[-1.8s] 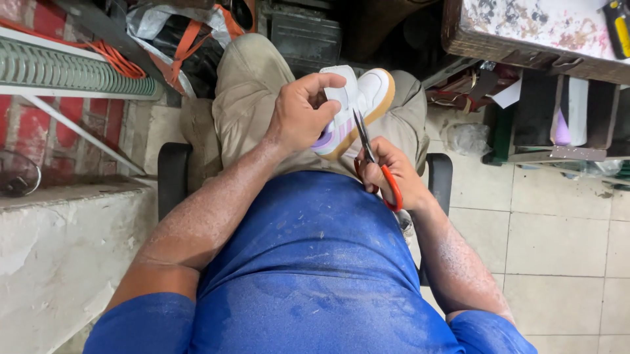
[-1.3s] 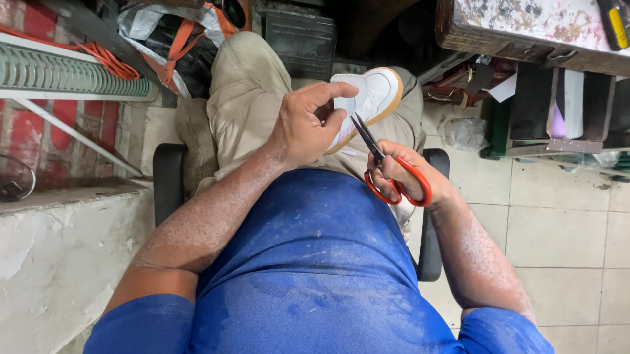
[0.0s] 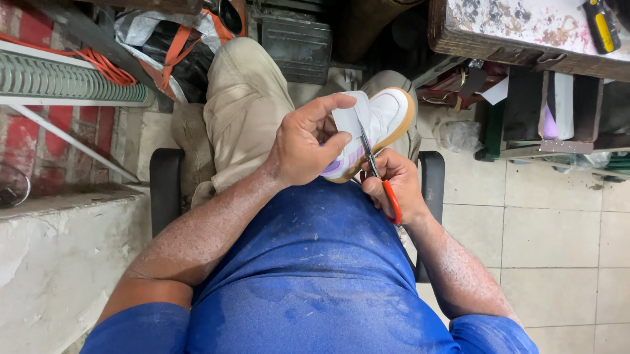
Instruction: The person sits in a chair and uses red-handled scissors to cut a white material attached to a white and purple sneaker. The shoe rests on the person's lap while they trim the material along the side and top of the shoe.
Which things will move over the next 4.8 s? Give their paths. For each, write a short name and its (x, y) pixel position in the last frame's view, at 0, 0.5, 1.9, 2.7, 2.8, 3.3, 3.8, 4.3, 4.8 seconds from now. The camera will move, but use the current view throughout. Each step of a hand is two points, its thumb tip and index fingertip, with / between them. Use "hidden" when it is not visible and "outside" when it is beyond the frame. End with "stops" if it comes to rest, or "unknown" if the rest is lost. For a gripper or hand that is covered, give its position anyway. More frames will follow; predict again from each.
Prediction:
white and purple sneaker: (371, 133) (373, 134) (360, 159) (339, 168) (338, 166) (318, 167) (311, 176) (340, 173) (331, 185)
red-handled scissors: (377, 174) (378, 173) (423, 177) (433, 184) (436, 184) (434, 185) (434, 198) (429, 202) (434, 204)
left hand: (344, 135)/(351, 100) (346, 138)/(355, 98) (351, 146)/(384, 107) (341, 145)/(389, 121) (342, 144)/(395, 128) (333, 143)/(389, 143) (334, 159)/(385, 165) (367, 147)/(379, 148) (372, 152)/(383, 162)
right hand: (363, 185)/(365, 168) (368, 184)/(366, 170) (410, 191)/(405, 173) (422, 202)/(421, 185) (431, 199)/(426, 188) (428, 204)/(436, 194) (426, 216)/(430, 206) (425, 217)/(425, 209) (427, 226)/(431, 212)

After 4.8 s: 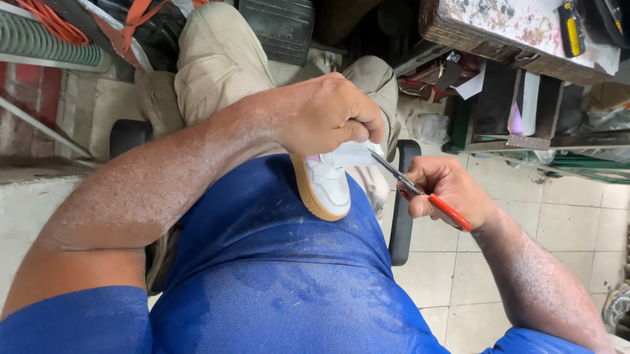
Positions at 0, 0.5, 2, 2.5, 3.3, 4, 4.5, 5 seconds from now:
white and purple sneaker: (320, 167) (317, 172) (323, 175) (327, 177) (329, 179) stops
red-handled scissors: (418, 190) (421, 187) (428, 184) (437, 183) (431, 183) (425, 180) (426, 184) (419, 185)
left hand: (363, 134)/(374, 146) (357, 137)/(370, 153) (363, 145)/(374, 153) (363, 144)/(377, 152) (368, 150)/(381, 157) stops
right hand: (412, 211)/(414, 197) (410, 211)/(425, 192) (416, 213)/(423, 184) (425, 214)/(442, 179) (426, 209)/(424, 189) (429, 199)/(419, 186) (417, 215)/(425, 184) (409, 216)/(414, 189)

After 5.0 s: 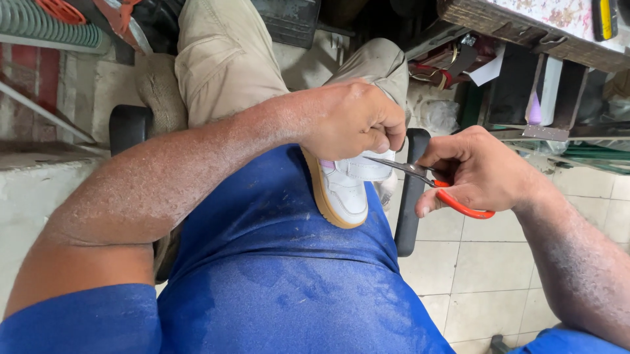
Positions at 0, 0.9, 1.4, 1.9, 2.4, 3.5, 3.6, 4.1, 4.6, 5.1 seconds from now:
white and purple sneaker: (335, 175) (335, 178) (340, 179) (334, 158) (334, 101) (330, 90) (332, 88) (336, 91) (331, 96) (349, 94)
red-handled scissors: (430, 180) (424, 177) (429, 175) (486, 175) (356, 108) (339, 113) (340, 112) (343, 119) (386, 115) (374, 112)
left hand: (380, 145)/(391, 151) (382, 143)/(393, 155) (388, 146)/(397, 154) (354, 118)/(369, 119) (333, 94)/(337, 69) (313, 63)/(312, 55) (315, 64)/(313, 55) (317, 71)/(315, 53) (314, 73)/(315, 57) (332, 93)/(341, 90)
right hand: (418, 213)/(425, 183) (412, 208)/(428, 178) (423, 196)/(433, 176) (463, 203)/(467, 165) (340, 99)/(359, 95) (323, 115)/(348, 103) (324, 114)/(350, 104) (327, 120)/(350, 122) (358, 105)/(384, 89) (360, 106)/(370, 105)

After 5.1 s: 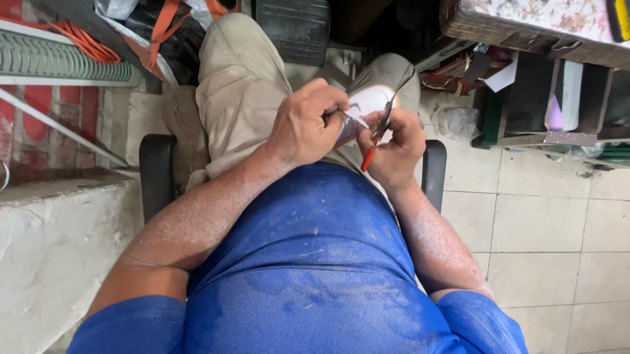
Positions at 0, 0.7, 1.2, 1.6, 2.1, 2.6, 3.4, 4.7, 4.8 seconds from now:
white and purple sneaker: (356, 110) (351, 122) (350, 121) (337, 119) (332, 125) (335, 125) (340, 118) (358, 109) (364, 111)
red-handled scissors: (382, 126) (381, 168) (370, 159) (414, 133) (357, 146) (358, 144) (366, 147) (398, 155) (422, 131)
left hand: (339, 110)/(348, 108) (345, 141)/(344, 121) (346, 135)/(338, 111) (328, 131)/(346, 112) (322, 114)/(320, 112) (328, 117)/(333, 114) (329, 125)/(328, 102) (348, 115)/(342, 97) (352, 115)/(346, 97)
right hand: (368, 121)/(377, 120) (358, 176)/(385, 153) (350, 167)/(379, 161) (387, 128)/(420, 110) (346, 155)/(358, 136) (348, 157)/(357, 140) (344, 160)/(368, 139) (376, 142)/(401, 132) (399, 128)/(423, 119)

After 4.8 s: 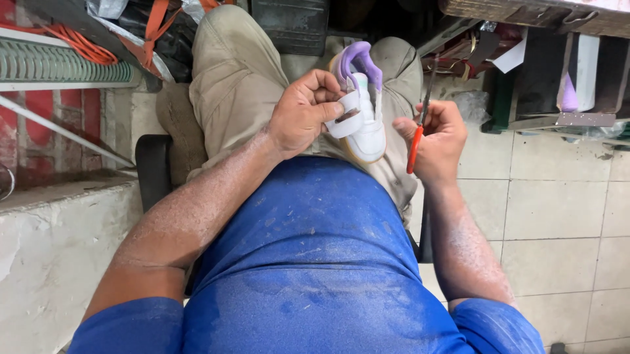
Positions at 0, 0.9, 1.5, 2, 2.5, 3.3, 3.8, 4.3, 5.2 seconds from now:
white and purple sneaker: (358, 102) (369, 99) (354, 92) (363, 100) (369, 103) (372, 91) (364, 92) (344, 70) (339, 76)
red-handled scissors: (421, 120) (417, 112) (380, 144) (405, 154) (402, 157) (413, 122) (408, 108) (362, 137) (390, 153)
left hand: (346, 107)/(338, 88) (353, 123)/(339, 89) (347, 107)/(329, 85) (352, 114)/(336, 90) (352, 124)/(350, 101) (343, 124)/(336, 115) (342, 104)/(336, 100) (335, 88)/(330, 83) (332, 86)/(327, 80)
right hand: (397, 119)/(422, 108) (378, 128)/(409, 109) (359, 159)/(393, 136) (380, 148)/(410, 131) (371, 151)/(405, 126) (379, 128)/(414, 101) (386, 119)/(393, 105) (340, 142)/(370, 125) (363, 137)/(383, 130)

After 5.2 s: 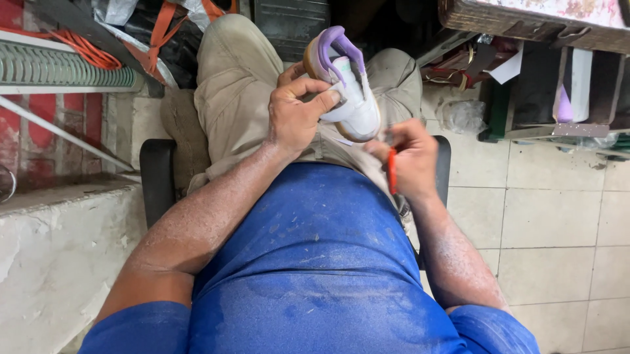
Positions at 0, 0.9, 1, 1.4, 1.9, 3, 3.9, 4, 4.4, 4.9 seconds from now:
white and purple sneaker: (343, 85) (345, 110) (346, 113) (340, 120) (336, 124) (343, 128) (342, 129) stops
red-handled scissors: (392, 159) (360, 140) (386, 142) (368, 148) (362, 148) (378, 147) (382, 111) (386, 118) (383, 145) (382, 129)
left hand: (336, 94)/(331, 88) (341, 107)/(337, 98) (340, 108)/(336, 102) (335, 101)/(334, 111) (324, 131)/(323, 109) (347, 100)/(350, 88) (337, 106)/(348, 98) (335, 106)/(346, 97) (335, 108)/(346, 97) (336, 114)/(342, 101)
right hand: (366, 144)/(385, 137) (366, 137)/(360, 130) (383, 117)/(384, 113) (348, 156)/(373, 134) (347, 156)/(369, 134) (349, 146)/(375, 125) (357, 113)/(375, 100) (366, 118)/(376, 102) (384, 131)/(370, 151) (369, 124)/(363, 126)

